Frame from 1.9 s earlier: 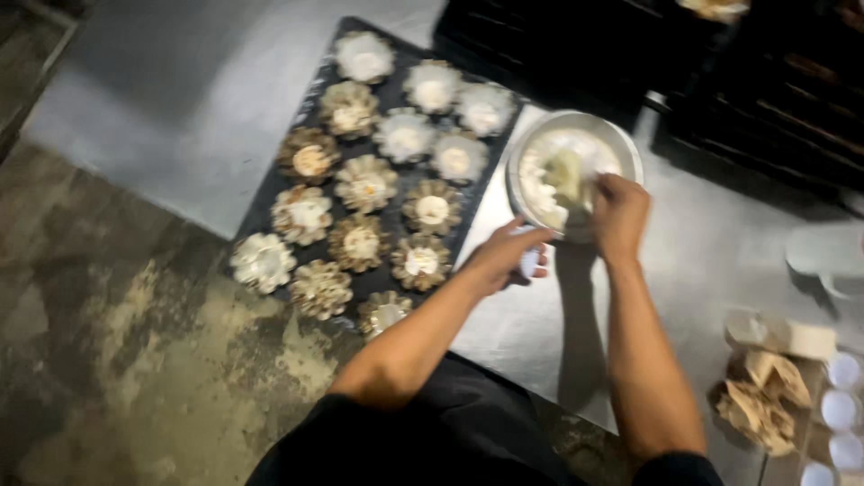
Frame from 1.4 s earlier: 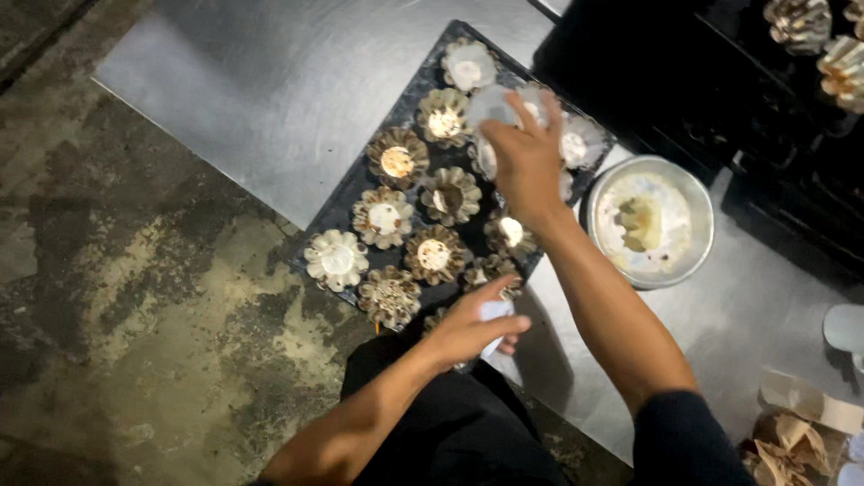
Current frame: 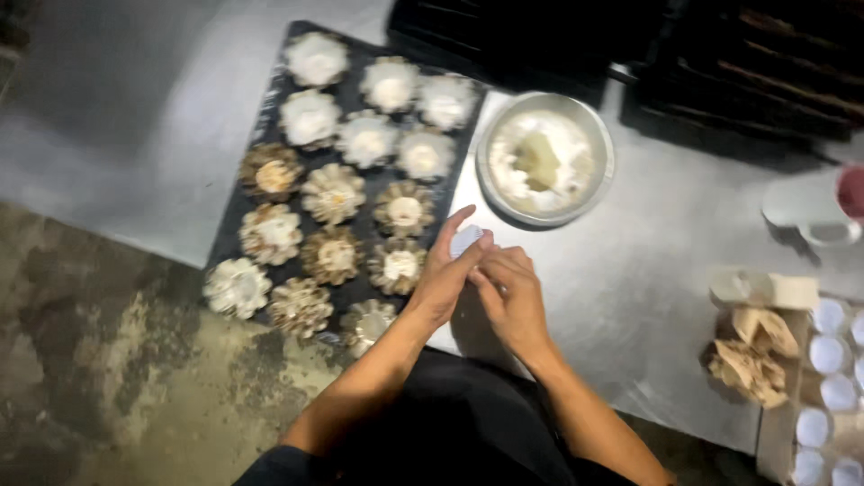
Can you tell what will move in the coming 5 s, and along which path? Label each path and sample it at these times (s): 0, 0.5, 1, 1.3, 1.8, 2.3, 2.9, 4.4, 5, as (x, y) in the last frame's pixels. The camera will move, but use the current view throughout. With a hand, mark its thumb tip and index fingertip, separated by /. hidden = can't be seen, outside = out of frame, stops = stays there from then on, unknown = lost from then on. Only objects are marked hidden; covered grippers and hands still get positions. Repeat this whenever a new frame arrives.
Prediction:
stack of white paper liners: (466, 243) (491, 243) (482, 259) (381, 317) (362, 309) (433, 263) (494, 252) (355, 317) (462, 271)
white paper liner: hidden (579, 193) (508, 173) (405, 202) (397, 208) (404, 210) stops
white paper liner: hidden hidden hidden hidden hidden hidden (588, 156) (335, 195) (335, 195)
left hand: (482, 241)/(475, 216) (507, 218)/(495, 214) (508, 252)/(497, 229) (401, 308)/(410, 287) (379, 296)/(389, 278) (445, 248)/(450, 242) (504, 221)/(494, 216) (356, 288)/(372, 276) (465, 241)/(471, 248)
right hand: (473, 278)/(472, 270) (595, 200)/(589, 198) (515, 205)/(509, 191) (425, 233)/(404, 218) (418, 234)/(404, 217) (438, 302)/(438, 288) (591, 168)/(595, 157) (351, 232)/(340, 219) (465, 302)/(468, 294)

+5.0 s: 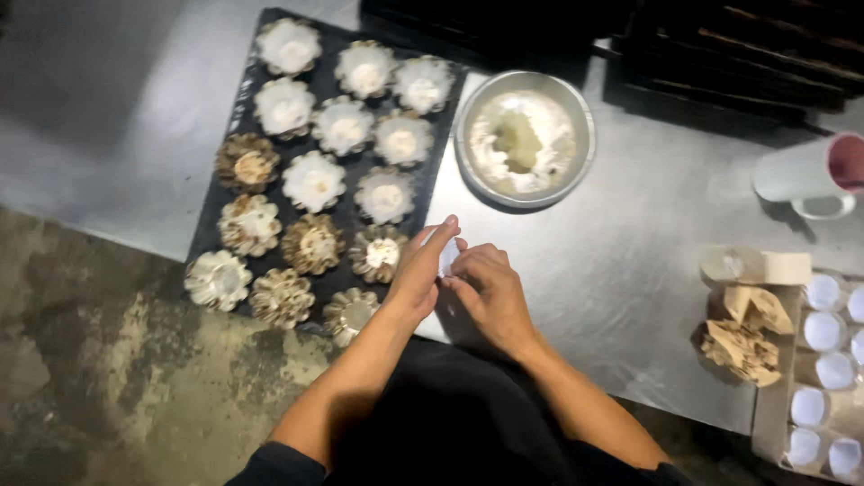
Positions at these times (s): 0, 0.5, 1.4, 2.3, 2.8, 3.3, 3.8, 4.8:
stack of white paper liners: (447, 254) (488, 232) (299, 337) (312, 285) (436, 234) (482, 238) (457, 256) (297, 328)
white paper liner: hidden (545, 120) (241, 158) (255, 162) stops
white paper liner: hidden hidden hidden hidden hidden (570, 134) (474, 147) (257, 218)
left hand: (448, 223)/(456, 230) (499, 198)/(501, 201) (309, 324)/(323, 295) (296, 254)/(317, 242) (457, 227)/(453, 218) (493, 206)/(491, 201) (479, 263)/(465, 229) (313, 323)/(321, 295)
right hand: (448, 283)/(451, 275) (552, 133)/(551, 122) (258, 170)/(253, 174) (297, 245)/(297, 238) (444, 273)/(446, 266) (578, 145)/(582, 138) (484, 182)/(472, 166) (279, 238)/(270, 233)

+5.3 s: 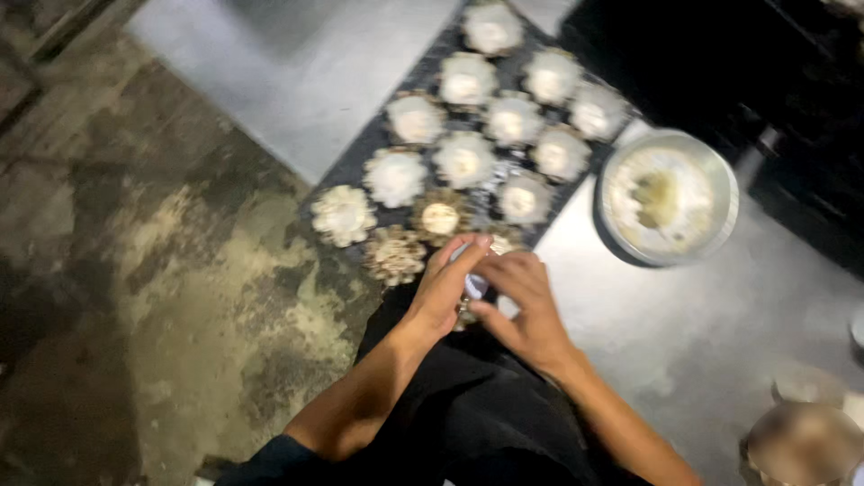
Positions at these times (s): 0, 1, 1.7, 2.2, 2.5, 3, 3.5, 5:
stack of white paper liners: (471, 279) (608, 278) (381, 340) (337, 324) (337, 307) (503, 273) (587, 280) (416, 336)
white paper liner: hidden (698, 183) (354, 217) (347, 211) stops
white paper liner: hidden hidden hidden hidden hidden hidden (695, 229) (447, 212)
left hand: (480, 240)/(489, 246) (647, 264)/(624, 240) (407, 335)/(411, 309) (356, 319)/(365, 295) (336, 283)/(355, 268) (524, 268)/(522, 253) (615, 260)/(594, 247) (439, 333)/(445, 306)
right hand: (477, 302)/(480, 275) (692, 206)/(692, 196) (381, 246)/(362, 238) (374, 239)/(351, 223) (367, 259)/(369, 240) (506, 319)/(513, 308) (715, 233)/(713, 230) (458, 238)/(447, 228)

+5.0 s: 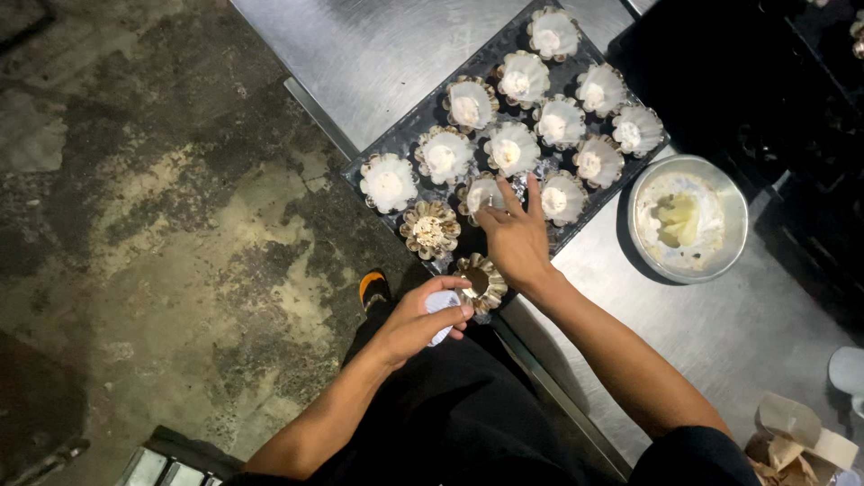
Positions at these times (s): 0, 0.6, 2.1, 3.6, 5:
stack of white paper liners: (441, 312) (438, 312) (425, 291) (609, 282) (384, 219)
white paper liner: hidden hidden hidden (716, 244) (426, 232)
left hand: (467, 310)/(471, 287) (459, 298)/(462, 281) (446, 277)/(453, 263) (638, 258)/(618, 253) (400, 195)/(398, 171)
right hand: (492, 224)/(481, 214) (497, 229)/(484, 214) (484, 235)/(483, 207) (734, 256)/(727, 256) (446, 251)/(429, 239)

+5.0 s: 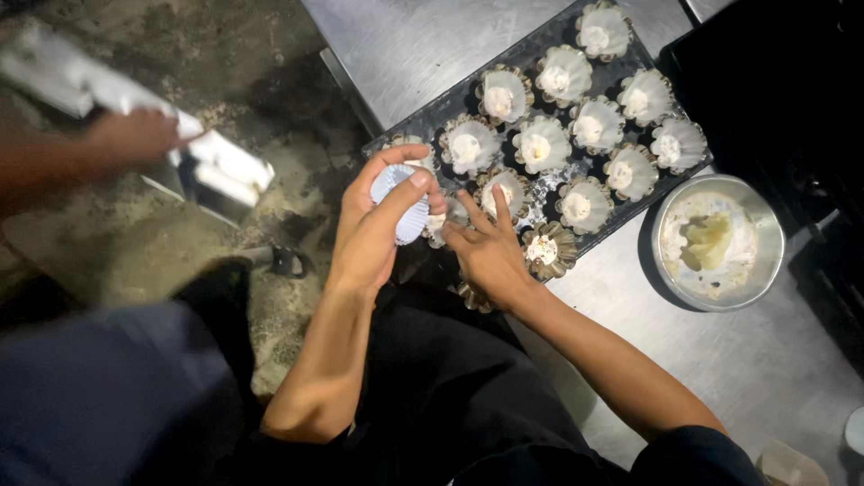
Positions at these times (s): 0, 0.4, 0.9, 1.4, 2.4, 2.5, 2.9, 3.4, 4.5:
stack of white paper liners: (401, 203) (501, 232) (594, 276) (646, 306) (458, 310) (460, 305) (492, 295) (597, 291) (585, 344)
white paper liner: hidden hidden (613, 291) (746, 241) (549, 246) stops
left hand: (421, 180)/(423, 155) (513, 201)/(521, 202) (619, 244)/(607, 253) (692, 306)/(675, 284) (484, 324)/(491, 299) (487, 321)/(494, 299) (519, 284)/(524, 275) (626, 276)/(613, 286) (612, 371)/(607, 338)
right hand: (461, 246)/(445, 230) (508, 282)/(523, 259) (618, 304)/(619, 299) (740, 258)/(743, 251) (555, 285)/(542, 257) (555, 281)/(541, 258) (555, 290)/(559, 262) (595, 328)/(605, 326) (648, 315)/(653, 302)

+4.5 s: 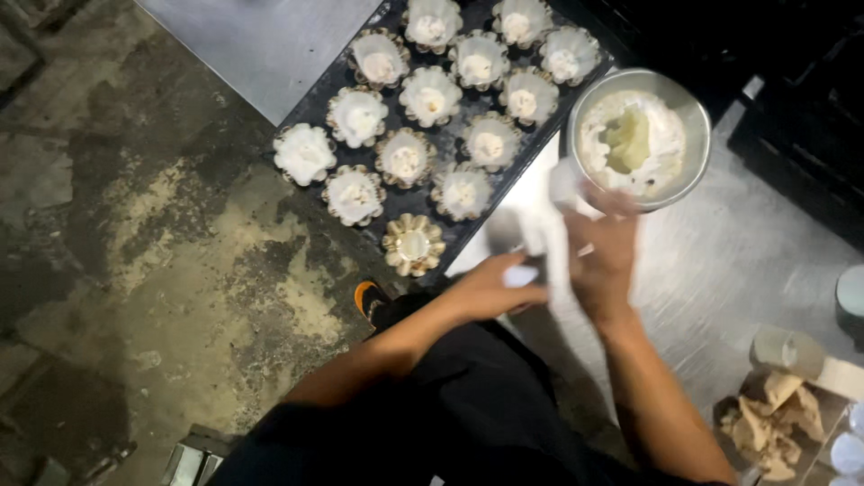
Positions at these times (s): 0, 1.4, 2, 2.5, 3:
black baking tray of fluted molds: (435, 103) (435, 103) (435, 103) (477, 140) (449, 117)
stack of white paper liners: (521, 277) (359, 302) (371, 298) (385, 298) (378, 275)
white paper liner: (432, 20) (432, 20) (432, 20) (472, 58) (435, 26)
white paper liner: (490, 142) (490, 142) (490, 142) (522, 176) (504, 141)
white paper liner: (431, 96) (431, 96) (431, 96) (466, 125) (441, 97)
white paper liner: (378, 59) (378, 59) (378, 59) (423, 85) (388, 60)
white paper liner: (356, 116) (356, 116) (356, 116) (391, 134) (368, 117)
white paper liner: (304, 153) (304, 153) (304, 153) (335, 161) (314, 153)
white paper liner: (405, 157) (405, 157) (405, 157) (432, 178) (419, 157)
white paper liner: (354, 194) (354, 194) (354, 194) (379, 206) (369, 193)
white paper liner: (462, 192) (462, 192) (462, 192) (486, 219) (477, 191)
white paper liner: (567, 184) (415, 240) (415, 240) (435, 258) (432, 234)
left hand: (547, 294)/(546, 265) (381, 298)/(392, 275) (374, 279)/(379, 256) (392, 289)/(402, 267) (382, 277)/(393, 254)
right hand: (565, 228)/(562, 213) (437, 301)/(433, 283) (507, 226)/(512, 211) (490, 201)/(493, 170) (503, 181)/(508, 155)

